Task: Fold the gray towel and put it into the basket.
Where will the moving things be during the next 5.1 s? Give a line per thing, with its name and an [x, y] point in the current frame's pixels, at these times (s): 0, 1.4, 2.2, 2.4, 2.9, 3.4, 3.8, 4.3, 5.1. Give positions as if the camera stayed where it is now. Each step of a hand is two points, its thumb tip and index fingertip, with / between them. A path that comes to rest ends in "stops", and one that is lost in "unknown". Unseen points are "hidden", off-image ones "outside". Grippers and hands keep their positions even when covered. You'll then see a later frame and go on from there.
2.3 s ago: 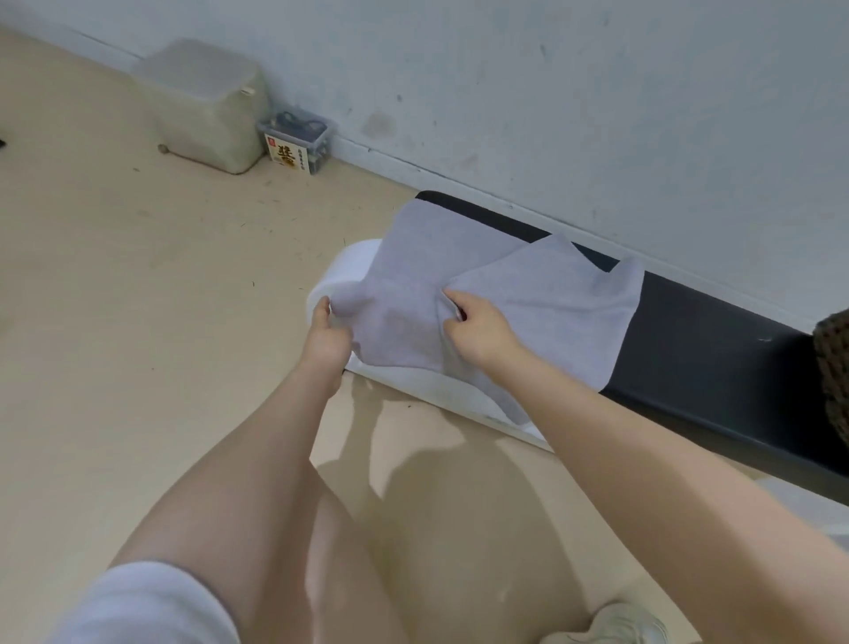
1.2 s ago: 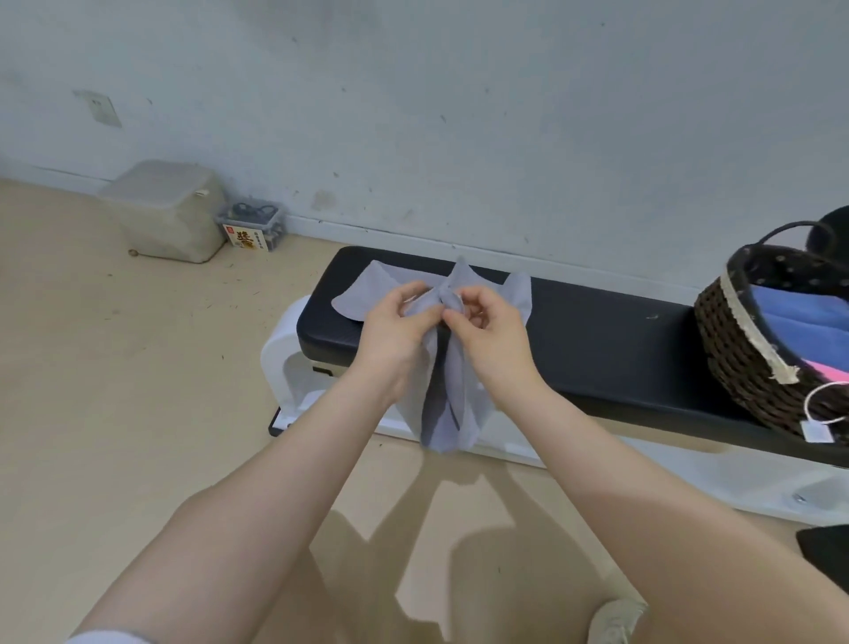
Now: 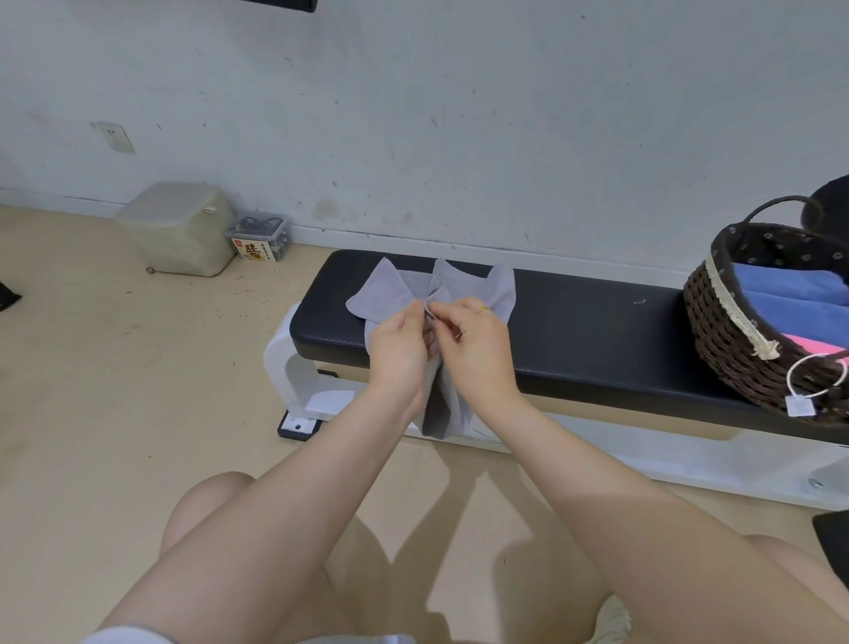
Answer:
gray towel: [432, 325] [533, 303] [513, 274] [508, 295] [517, 328] [529, 334] [525, 324] [527, 323] [530, 318]
left hand: [420, 304]/[443, 314] [374, 165]/[397, 151] [413, 272]/[422, 276] [409, 320]/[413, 311] [401, 358]/[405, 356] [415, 338]/[418, 340] [429, 274]/[433, 277] [444, 262]/[442, 270] [499, 318]/[480, 287]
right hand: [439, 316]/[423, 305] [745, 181]/[760, 171] [624, 291]/[626, 282] [614, 338]/[600, 331] [617, 413]/[618, 410] [640, 382]/[640, 377] [625, 303]/[618, 314] [622, 295]/[616, 308] [506, 309]/[517, 289]

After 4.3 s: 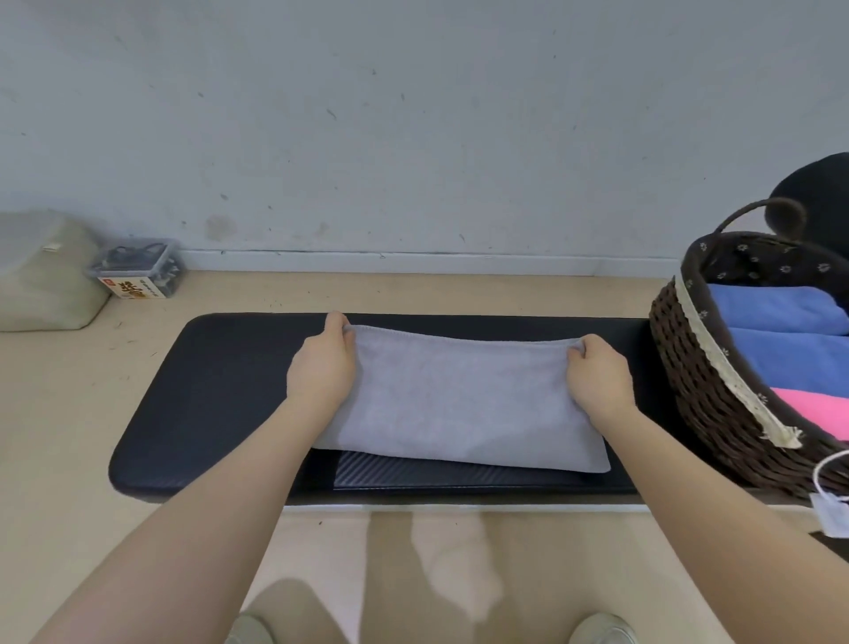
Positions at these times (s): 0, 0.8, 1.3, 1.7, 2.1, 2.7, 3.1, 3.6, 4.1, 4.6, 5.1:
gray towel: [464, 397] [466, 397] [463, 397] [464, 403] [479, 419] [452, 418] [408, 415] [399, 418] [406, 418] [441, 394] [400, 398]
left hand: [342, 327]/[343, 335] [421, 415]/[398, 352] [380, 399]/[350, 363] [353, 397]/[336, 373] [442, 401]/[440, 354] [442, 399]/[448, 365] [334, 379]/[355, 384] [341, 384]/[344, 347] [410, 466]/[390, 377] [483, 437]/[454, 362] [380, 364]/[373, 343]
right hand: [579, 343]/[574, 362] [431, 392]/[447, 349] [563, 398]/[580, 373] [573, 411]/[574, 414] [573, 393]/[583, 408] [473, 348]/[468, 349] [351, 416]/[339, 430] [421, 414]/[436, 364] [442, 416]/[474, 401] [457, 380]/[461, 370] [385, 418]/[380, 442]

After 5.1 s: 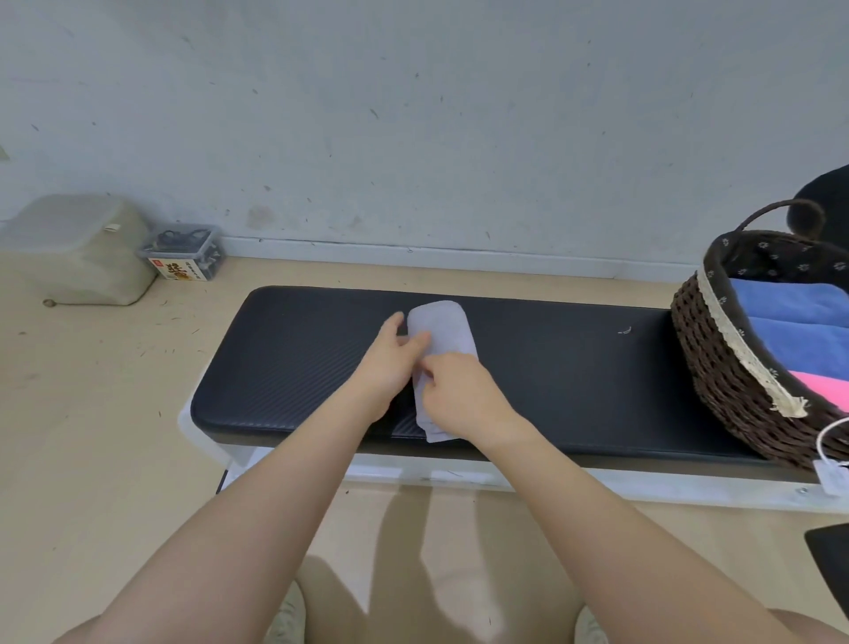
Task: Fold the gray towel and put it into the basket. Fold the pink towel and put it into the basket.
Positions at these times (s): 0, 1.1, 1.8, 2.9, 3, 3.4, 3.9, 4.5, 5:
gray towel: [444, 361] [549, 361] outside [815, 308] stops
left hand: [427, 331]/[418, 316] [522, 376]/[531, 328] [795, 268]/[825, 269] [606, 334]/[611, 273] [544, 346]/[545, 280] [233, 399]/[230, 372] unknown
right hand: [433, 375]/[428, 395] [578, 369]/[560, 330] outside [704, 289]/[687, 270] [642, 299]/[625, 291] [311, 366]/[317, 376] unknown

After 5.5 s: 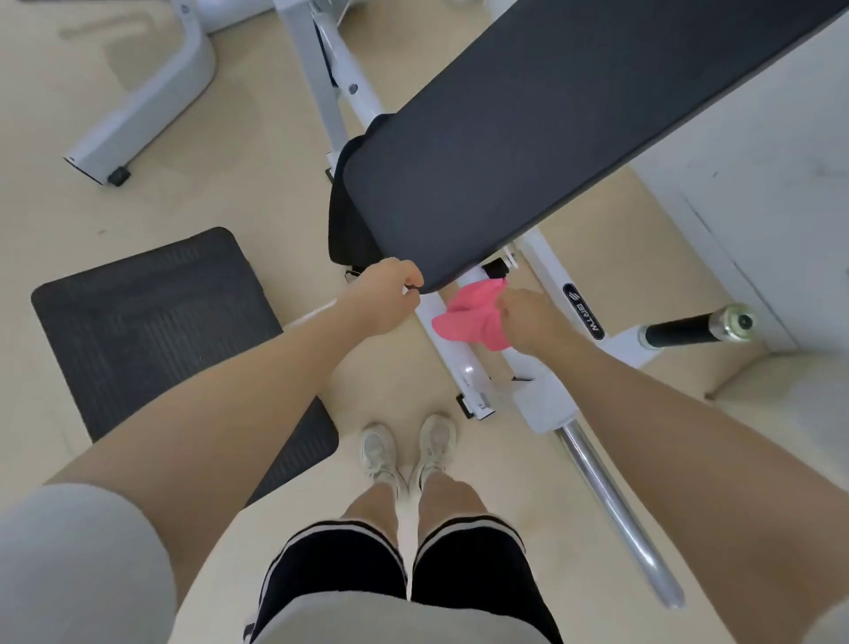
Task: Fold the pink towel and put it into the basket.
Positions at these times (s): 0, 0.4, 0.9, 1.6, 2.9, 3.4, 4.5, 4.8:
pink towel: [474, 315] [479, 317] [483, 292] outside outside outside outside outside
left hand: [410, 286]/[416, 279] [416, 286]/[425, 281] [445, 268]/[465, 275] outside unknown
right hand: [508, 314]/[503, 311] [510, 320]/[503, 305] [507, 274]/[514, 284] outside unknown

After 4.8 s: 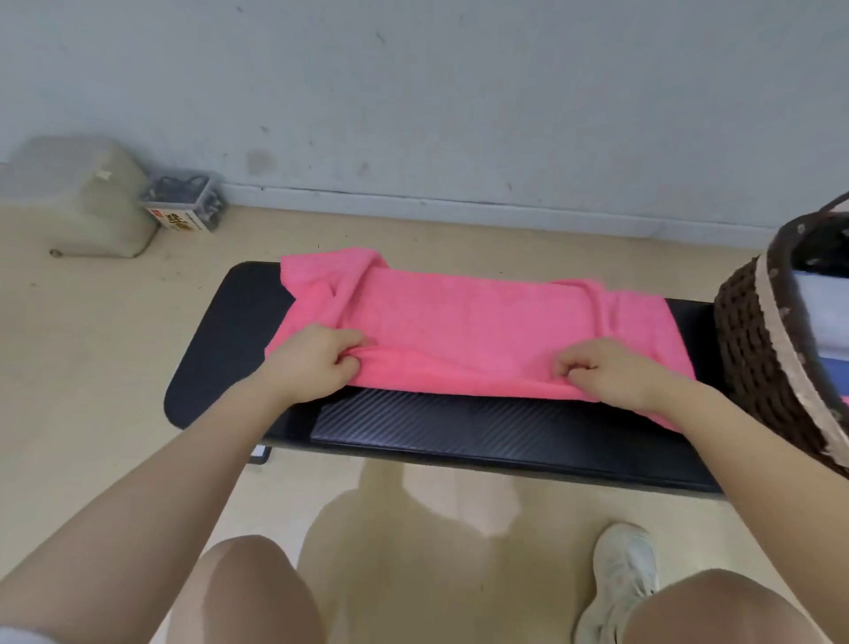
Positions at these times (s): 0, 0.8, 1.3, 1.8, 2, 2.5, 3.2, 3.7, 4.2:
pink towel: [471, 332] [467, 390] [447, 369] [406, 388] [405, 379] [421, 378] [427, 407] [430, 412] [455, 392]
left hand: [358, 354]/[364, 371] [260, 382]/[239, 344] [248, 348]/[222, 310] [513, 355]/[495, 308] [511, 337]/[486, 292] [513, 330]/[494, 281] [601, 481]/[602, 415] [547, 481]/[567, 422] [198, 463]/[191, 419]
right hand: [565, 376]/[565, 392] [286, 361]/[292, 320] [268, 327]/[276, 284] [638, 333]/[634, 310] [649, 325]/[661, 303] [670, 313]/[679, 290] [673, 498]/[692, 525] [654, 503]/[691, 478] [320, 474]/[306, 452]

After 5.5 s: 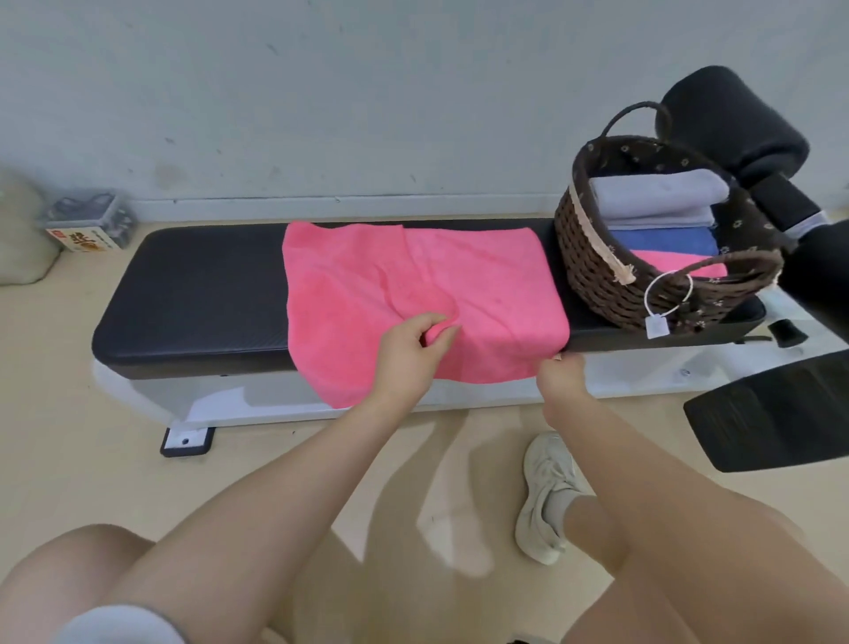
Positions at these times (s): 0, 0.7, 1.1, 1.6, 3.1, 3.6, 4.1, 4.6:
pink towel: [418, 303] [405, 304] [404, 305] [404, 304] [394, 301] [402, 288] [363, 266] [322, 370]
left hand: [455, 323]/[456, 333] [455, 325]/[457, 326] [396, 322]/[401, 320] [367, 322]/[370, 318] [403, 317]/[413, 314] [386, 243]/[396, 260] [230, 108]/[271, 107] [50, 158]/[87, 140]
right hand: [535, 370]/[541, 360] [454, 332]/[455, 296] [460, 363]/[463, 351] [457, 317]/[464, 326] [428, 348]/[392, 320] [400, 343]/[419, 311] [439, 308]/[423, 309] [444, 363]/[440, 371]

